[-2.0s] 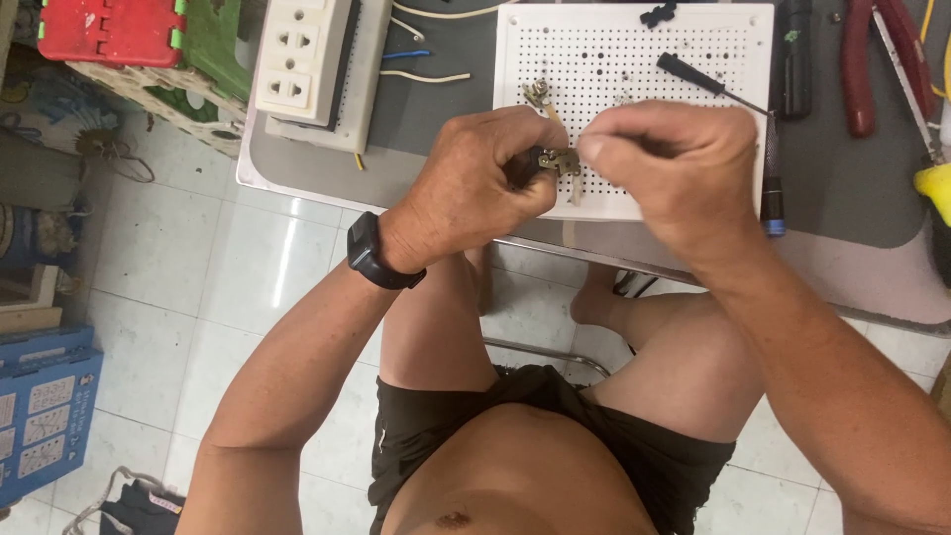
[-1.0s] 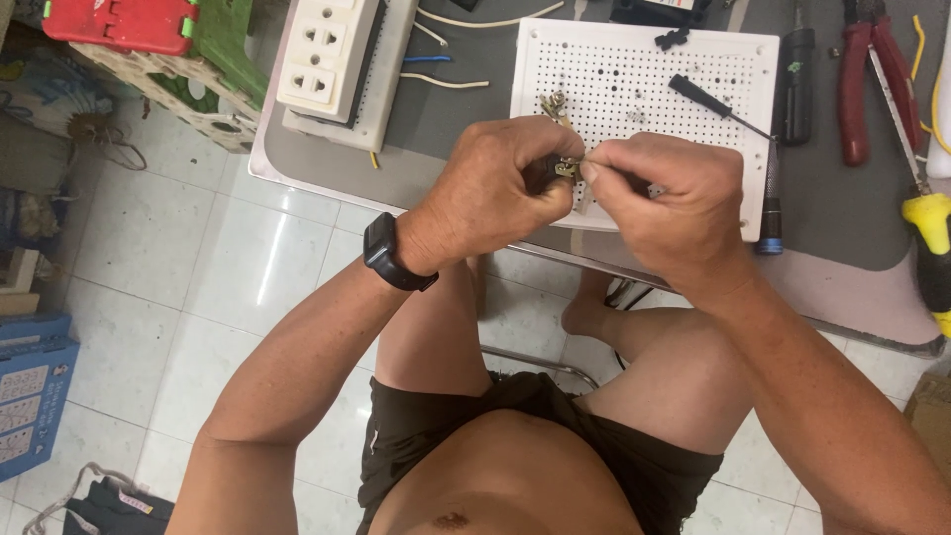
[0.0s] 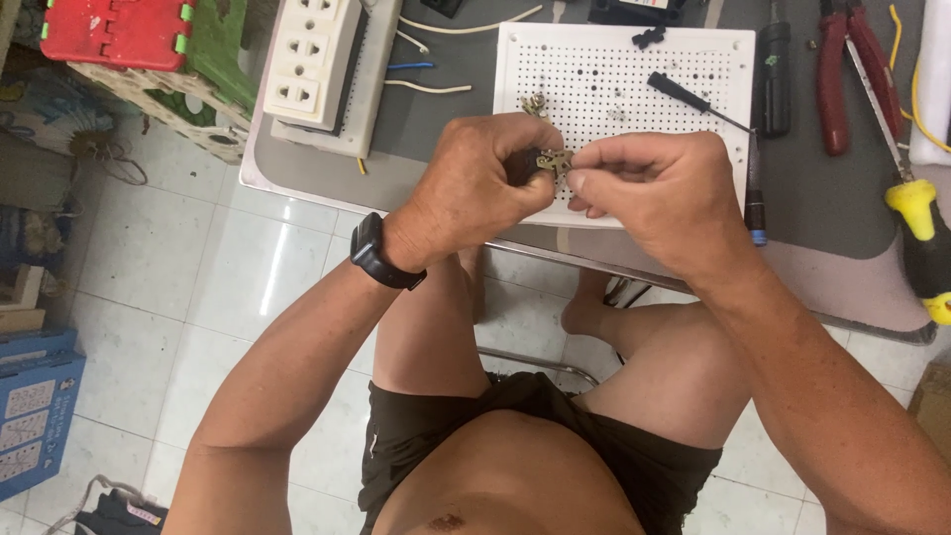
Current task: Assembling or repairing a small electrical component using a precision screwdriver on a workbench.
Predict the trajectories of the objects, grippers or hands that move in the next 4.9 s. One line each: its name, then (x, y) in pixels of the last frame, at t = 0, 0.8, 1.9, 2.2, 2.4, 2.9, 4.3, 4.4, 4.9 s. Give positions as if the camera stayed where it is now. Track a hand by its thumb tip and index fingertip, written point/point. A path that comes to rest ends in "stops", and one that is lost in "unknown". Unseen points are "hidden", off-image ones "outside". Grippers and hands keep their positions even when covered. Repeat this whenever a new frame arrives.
left hand: (545, 167)/(566, 140) (544, 165)/(562, 135) (527, 177)/(550, 162) (531, 179)/(555, 159) (532, 180)/(552, 166) (538, 176)/(562, 145) (540, 177)/(564, 149) (538, 177)/(556, 171) (541, 173)/(556, 172)
right hand: (578, 175)/(571, 166) (623, 142)/(601, 137) (636, 161)/(620, 178) (597, 160)/(585, 170) (573, 160)/(567, 162) (572, 158)/(557, 174) (569, 166)/(568, 171) (555, 164)/(562, 179) (557, 155)/(544, 174)

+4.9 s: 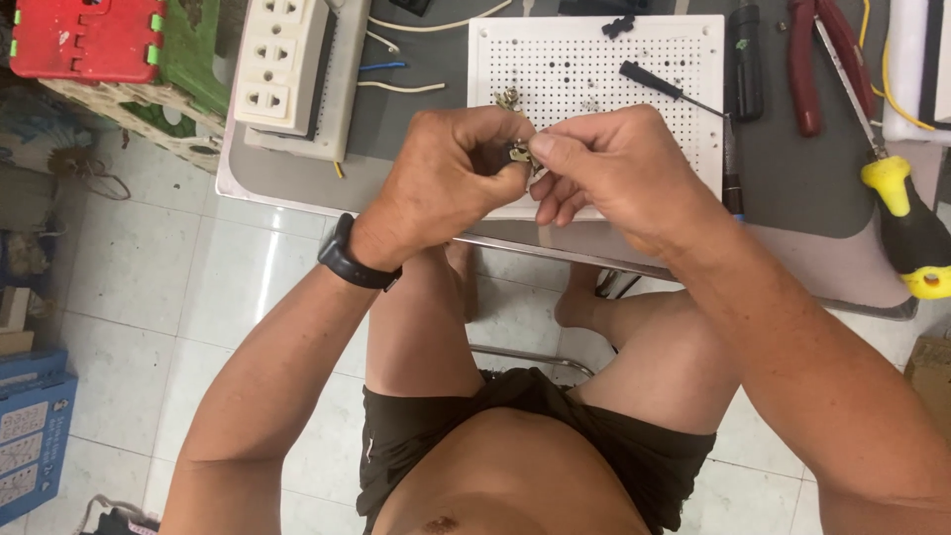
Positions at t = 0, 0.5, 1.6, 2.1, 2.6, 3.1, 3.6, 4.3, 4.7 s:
small brass and black switch mechanism: (522, 152) (530, 154) (565, 177) (584, 193) (584, 196) (582, 144) (556, 152) (548, 159) (540, 154)
left hand: (517, 167)/(532, 165) (528, 167)/(548, 154) (555, 189)/(580, 157) (566, 195)/(590, 171) (570, 183)/(595, 174) (568, 156)/(583, 130) (544, 163)/(568, 143) (538, 170)/(549, 162) (535, 170)/(546, 161)
right hand: (532, 148)/(521, 168) (541, 149)/(529, 166) (573, 199)/(591, 167) (588, 213)/(607, 173) (591, 215)/(611, 176) (588, 149)/(574, 150) (572, 148)/(559, 157) (569, 151)/(551, 157) (563, 136)/(564, 149)

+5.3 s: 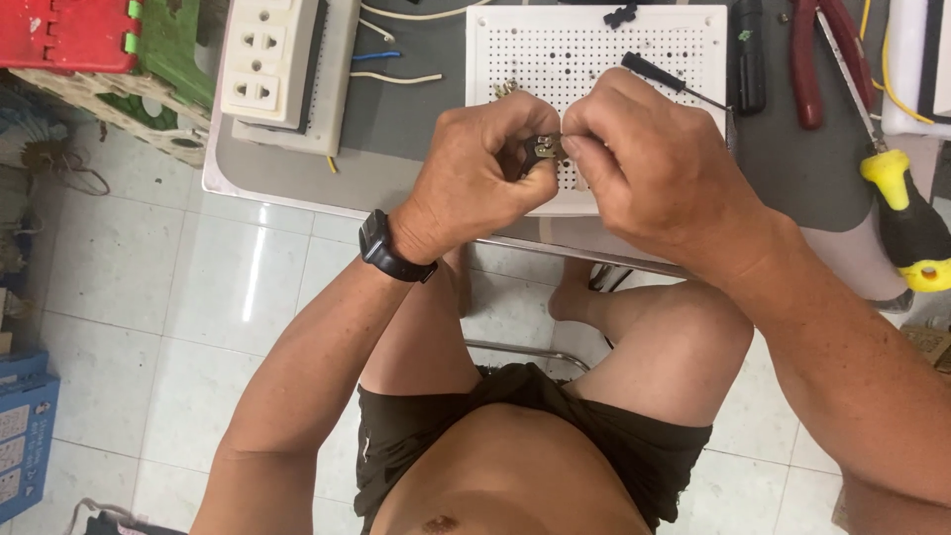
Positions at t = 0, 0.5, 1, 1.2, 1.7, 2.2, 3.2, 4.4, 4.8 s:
small brass and black switch mechanism: (544, 146) (558, 148) (558, 145) (551, 134) (549, 111) (548, 101) (560, 112) (563, 123) (573, 137)
left hand: (537, 162)/(547, 153) (542, 157)/(556, 143) (539, 159)/(556, 145) (542, 147)/(550, 133) (540, 120)/(551, 116) (547, 115)/(543, 94) (566, 136)/(548, 94) (552, 150)/(542, 105) (558, 170)/(552, 121)
right hand: (584, 137)/(583, 140) (622, 120)/(621, 132) (608, 140)/(605, 147) (614, 124)/(609, 138) (618, 116)/(612, 104) (559, 175)/(565, 136) (581, 152)/(587, 124) (579, 138)/(567, 150) (592, 158)/(586, 154)

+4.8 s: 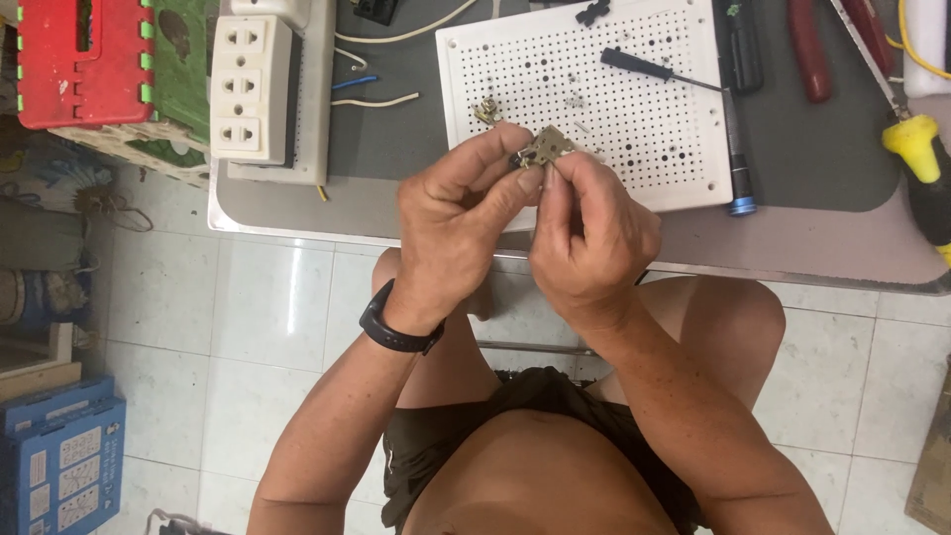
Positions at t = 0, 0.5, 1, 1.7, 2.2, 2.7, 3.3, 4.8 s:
small brass and black switch mechanism: (545, 149) (553, 159) (554, 151) (538, 163) (530, 174) (530, 174) (539, 177) (570, 164)
left hand: (534, 183)/(523, 134) (541, 197)/(529, 141) (540, 183)/(532, 133) (523, 194)/(525, 145) (518, 193)/(531, 158) (517, 193)/(533, 148) (529, 189)/(555, 164) (554, 180)/(584, 174)
right hand: (565, 168)/(561, 164) (570, 178)/(569, 175) (566, 171)/(572, 166) (546, 168)/(614, 149) (525, 171)/(542, 147) (538, 171)/(543, 141) (534, 172)/(557, 143) (544, 164)/(604, 149)

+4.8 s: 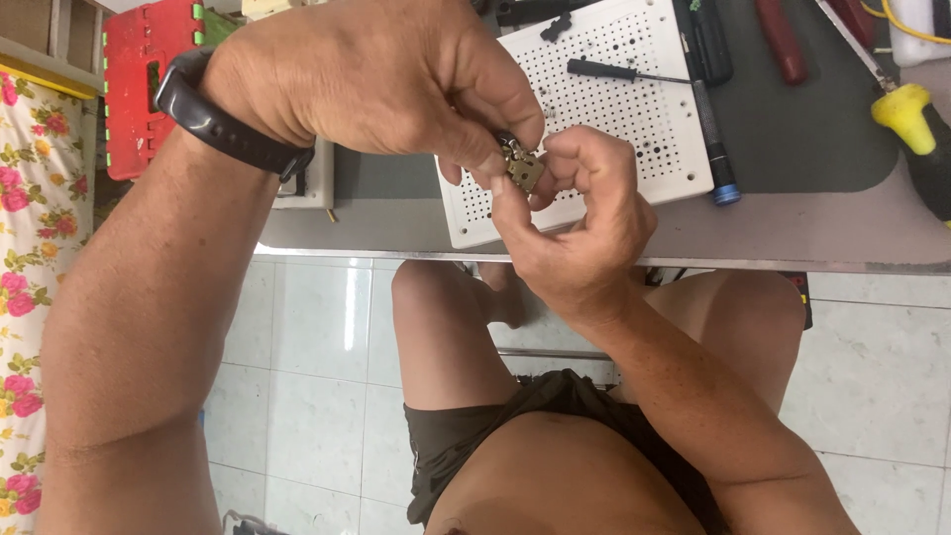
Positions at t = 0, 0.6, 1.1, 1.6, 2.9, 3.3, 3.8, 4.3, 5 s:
small brass and black switch mechanism: (522, 166) (545, 158) (551, 167) (547, 169) (546, 166) (550, 167) (545, 173) (532, 176) (529, 179)
left hand: (503, 183)/(534, 175) (529, 176)/(564, 166) (538, 187)/(565, 172) (532, 187)/(555, 170) (530, 177)/(553, 169) (535, 179)/(559, 170) (531, 185)/(550, 178) (523, 189)/(540, 194) (510, 196)/(531, 180)
right hand: (506, 169)/(551, 149) (525, 163)/(573, 140) (529, 176)/(584, 149) (530, 177)/(581, 140) (559, 152)/(552, 155) (566, 151)/(559, 152) (563, 158)/(552, 153) (551, 162)/(541, 157) (550, 175)/(547, 146)

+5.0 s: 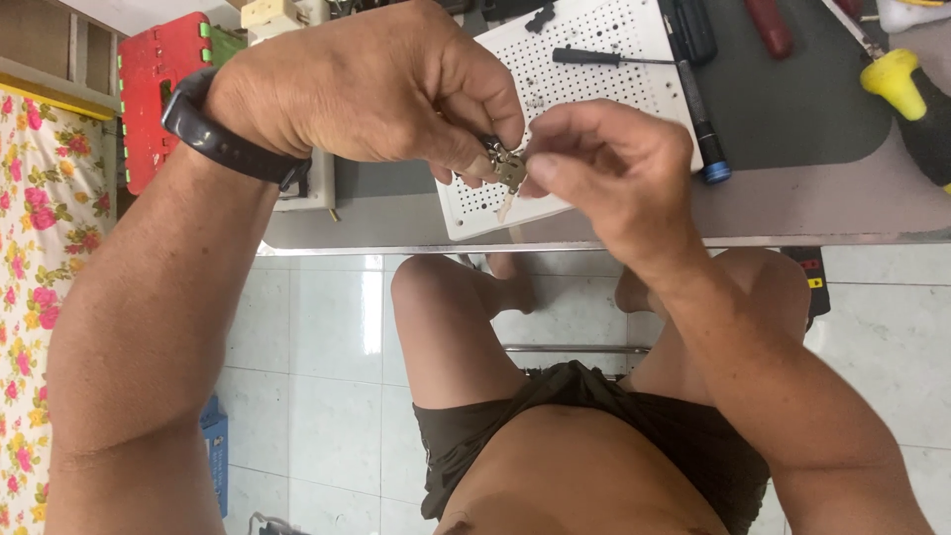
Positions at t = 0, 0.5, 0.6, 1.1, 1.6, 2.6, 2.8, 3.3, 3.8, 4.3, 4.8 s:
small brass and black switch mechanism: (508, 166) (507, 134) (510, 126) (532, 113) (550, 116) (531, 156) (530, 159) (533, 164) (549, 161) (511, 170) (489, 183)
left hand: (490, 184)/(510, 167) (498, 153)/(516, 130) (505, 152)/(521, 121) (528, 131)/(536, 117) (539, 130)/(549, 96) (501, 166)/(534, 152) (499, 164)/(537, 154) (495, 168)/(532, 160) (518, 164)/(554, 144) (482, 181)/(508, 161) (458, 193)/(481, 176)
right hand: (530, 162)/(526, 134) (511, 134)/(524, 110) (522, 132)/(524, 104) (542, 118)/(546, 99) (570, 121)/(567, 98) (543, 150)/(545, 130) (537, 153)/(544, 125) (552, 157)/(543, 147) (570, 161)/(565, 149) (530, 173)/(523, 155) (510, 180)/(502, 177)

